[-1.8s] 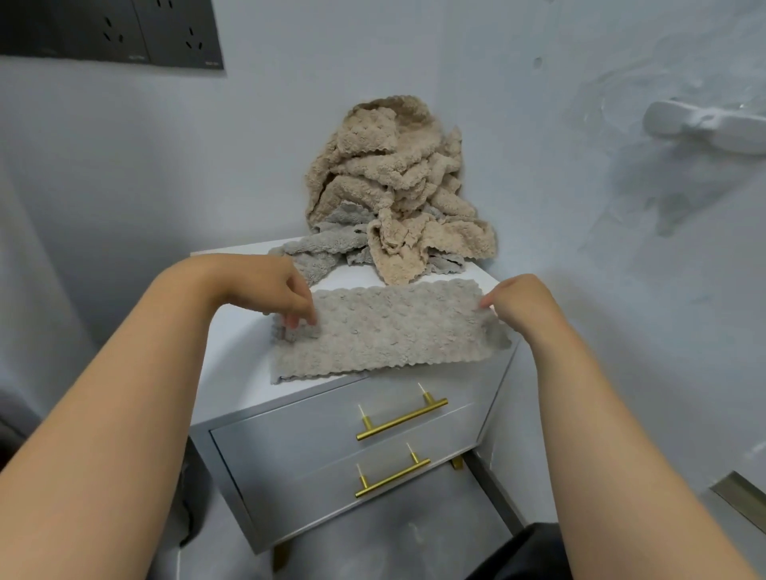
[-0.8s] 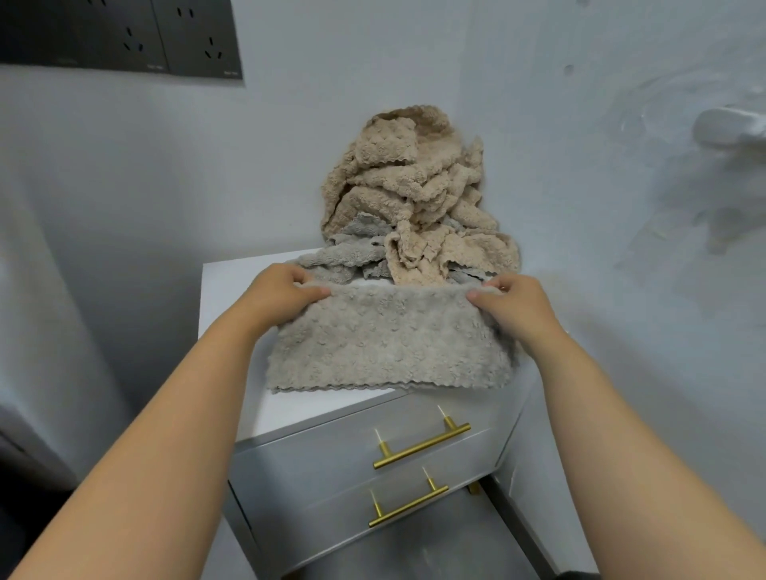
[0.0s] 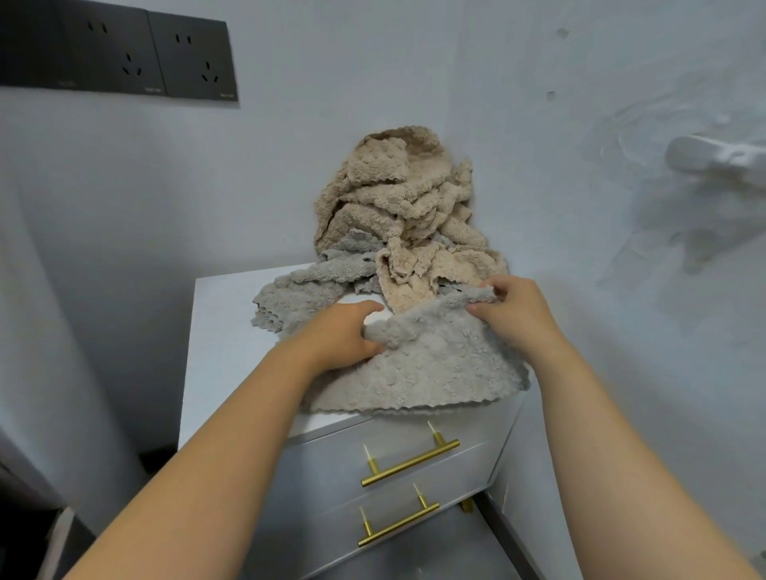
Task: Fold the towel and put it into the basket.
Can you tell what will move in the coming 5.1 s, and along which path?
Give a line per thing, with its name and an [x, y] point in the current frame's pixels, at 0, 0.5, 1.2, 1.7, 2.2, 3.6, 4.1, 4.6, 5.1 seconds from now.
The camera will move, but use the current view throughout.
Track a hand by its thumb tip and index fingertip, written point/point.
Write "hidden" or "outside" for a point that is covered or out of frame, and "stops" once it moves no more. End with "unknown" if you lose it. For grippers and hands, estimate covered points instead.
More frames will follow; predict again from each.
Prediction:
grey textured towel: [421, 356] [410, 407] [399, 405] [397, 402] [396, 403] [392, 401] [387, 396] [394, 363] [398, 375]
left hand: [387, 343]/[383, 306] [415, 336]/[392, 339] [374, 309]/[363, 322] [358, 311]/[355, 306] [375, 304]/[369, 293] [362, 308]/[337, 311] [337, 317]/[327, 313] [331, 284]/[337, 279] [333, 325]/[337, 322]
right hand: [466, 301]/[469, 290] [426, 298]/[430, 280] [429, 298]/[443, 317] [438, 288]/[440, 295] [439, 300]/[444, 297] [396, 308]/[404, 297] [409, 317]/[416, 311] [412, 287]/[413, 291] [431, 320]/[423, 327]

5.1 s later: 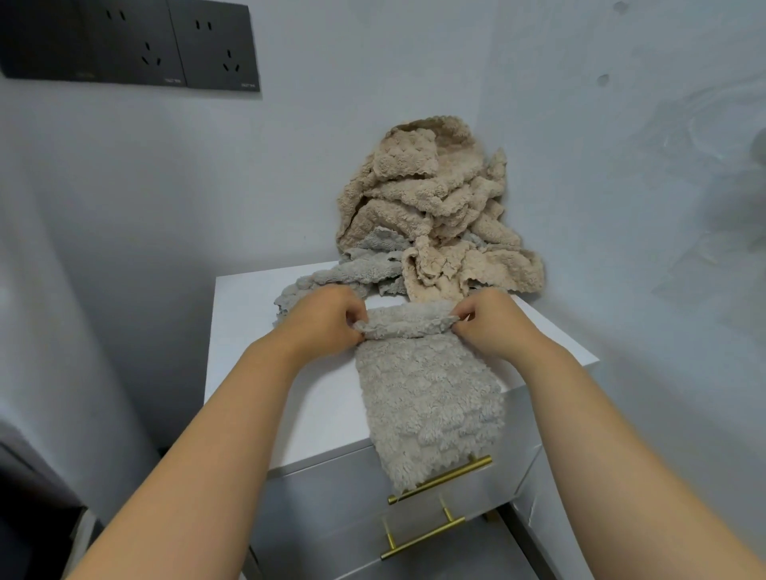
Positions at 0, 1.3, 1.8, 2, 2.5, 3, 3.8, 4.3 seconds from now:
grey textured towel: [426, 385] [416, 360] [423, 368] [420, 373] [422, 372] [407, 322] [417, 355] [418, 354]
left hand: [357, 330]/[362, 326] [371, 315]/[376, 292] [379, 352]/[381, 328] [383, 322]/[376, 339] [396, 354]/[377, 342] [378, 314]/[365, 296] [404, 338]/[398, 312] [411, 359]/[394, 342]
right hand: [462, 326]/[453, 333] [445, 310]/[437, 298] [453, 342]/[452, 322] [479, 331]/[446, 344] [437, 355]/[433, 335] [440, 313]/[430, 288] [437, 346]/[434, 338] [442, 352]/[444, 345]

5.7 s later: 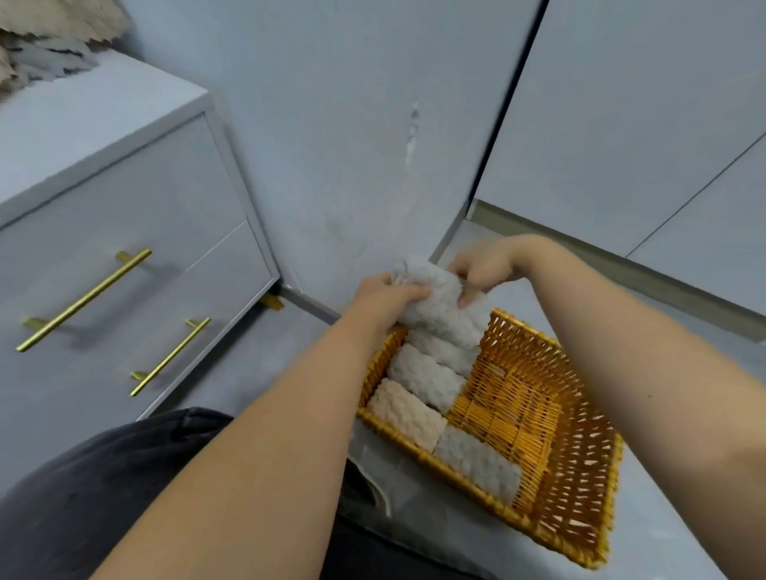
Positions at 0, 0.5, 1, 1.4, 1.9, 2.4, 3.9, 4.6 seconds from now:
grey textured towel: [438, 304] [453, 339] [496, 408] [483, 419] [488, 419] [486, 417] hidden hidden
left hand: [427, 289]/[419, 283] [436, 315]/[426, 310] [404, 391]/[405, 377] [401, 383]/[408, 373] [382, 390]/[383, 362] [384, 380]/[384, 361] outside outside
right hand: [457, 306]/[441, 303] [447, 334]/[439, 329] [492, 398]/[503, 398] [487, 410]/[488, 409] [458, 410]/[465, 385] [462, 405]/[476, 376] outside outside

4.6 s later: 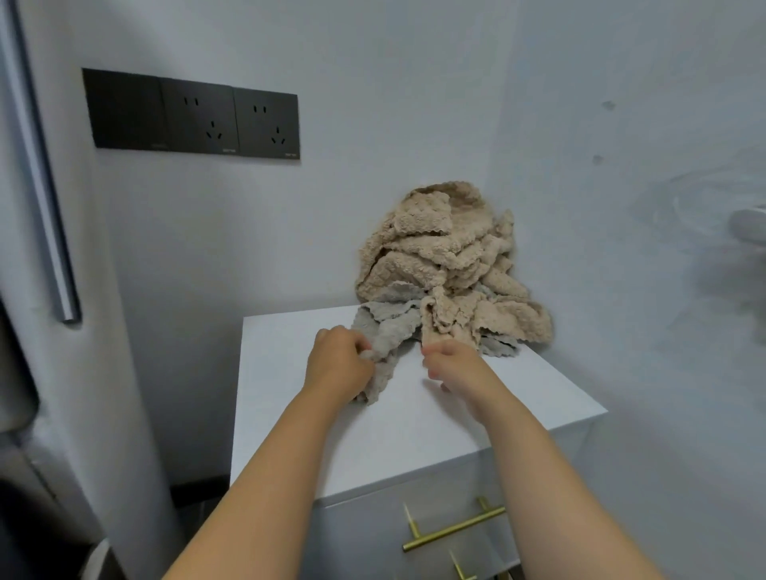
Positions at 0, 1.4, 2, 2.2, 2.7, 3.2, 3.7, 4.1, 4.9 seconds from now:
grey textured towel: [381, 344] [382, 387] [447, 370] [459, 336] [427, 402] [451, 442] [430, 409] [409, 359] [416, 387]
left hand: [362, 357]/[375, 359] [405, 311]/[417, 274] [409, 254]/[402, 269] [404, 261]/[411, 235] [344, 307]/[323, 329] [367, 341]/[379, 342] [332, 313]/[309, 332] [349, 285]/[349, 303] [319, 351]/[334, 367]
right hand: [426, 358]/[419, 348] [398, 358]/[417, 345] [524, 328]/[508, 328] [542, 272]/[533, 279] [517, 307]/[522, 319] [504, 387]/[477, 374] [494, 297]/[510, 306] [494, 289]/[487, 296] [470, 401]/[488, 410]

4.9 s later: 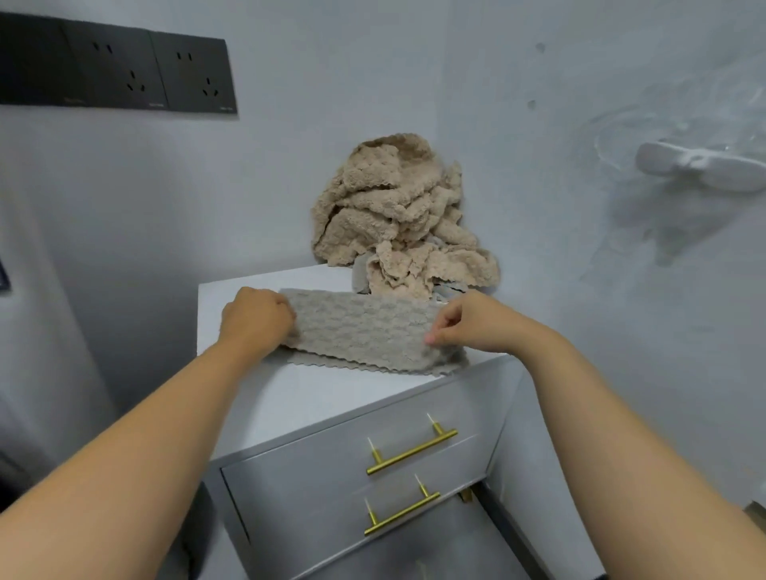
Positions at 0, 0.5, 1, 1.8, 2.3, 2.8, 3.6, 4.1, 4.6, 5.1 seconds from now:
grey textured towel: [369, 331] [367, 335] [362, 342] [367, 346] [375, 345] [367, 346] [348, 339] [401, 368] [397, 398] [396, 391]
left hand: [275, 308]/[292, 322] [373, 340]/[369, 314] [357, 329]/[350, 301] [364, 319]/[361, 306] [390, 354]/[378, 317] [365, 335]/[366, 330] [448, 375]/[406, 380] [407, 343]/[380, 355] [407, 330]/[391, 306] [390, 321]/[379, 320]
right hand: [419, 339]/[435, 346] [440, 325]/[432, 313] [406, 358]/[402, 340] [409, 361]/[399, 359] [462, 356]/[431, 343] [426, 371]/[400, 348] [452, 308]/[452, 341] [478, 319]/[471, 287] [422, 314]/[415, 276] [435, 326]/[463, 333]

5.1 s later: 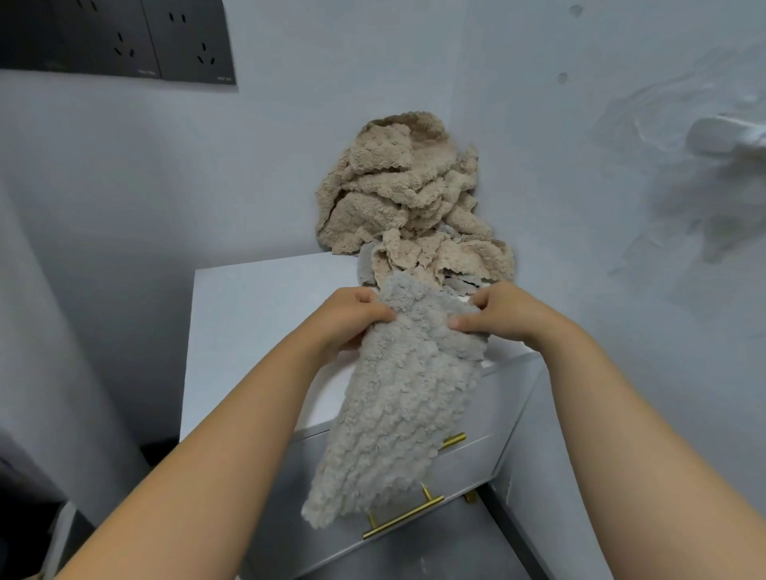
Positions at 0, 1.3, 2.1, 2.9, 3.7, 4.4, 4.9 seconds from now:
grey textured towel: [401, 392] [426, 371] [424, 378] [408, 362] [394, 340] stops
left hand: [396, 315]/[384, 314] [376, 314]/[380, 309] [402, 338]/[384, 312] [385, 307]/[378, 294] [349, 299]/[352, 285] [375, 304]/[368, 268] [343, 305]/[353, 294]
right hand: [446, 322]/[476, 331] [461, 295]/[452, 289] [426, 335]/[417, 292] [424, 330]/[436, 300] [418, 305]/[416, 287] [424, 294]/[423, 287] [441, 311]/[428, 298]

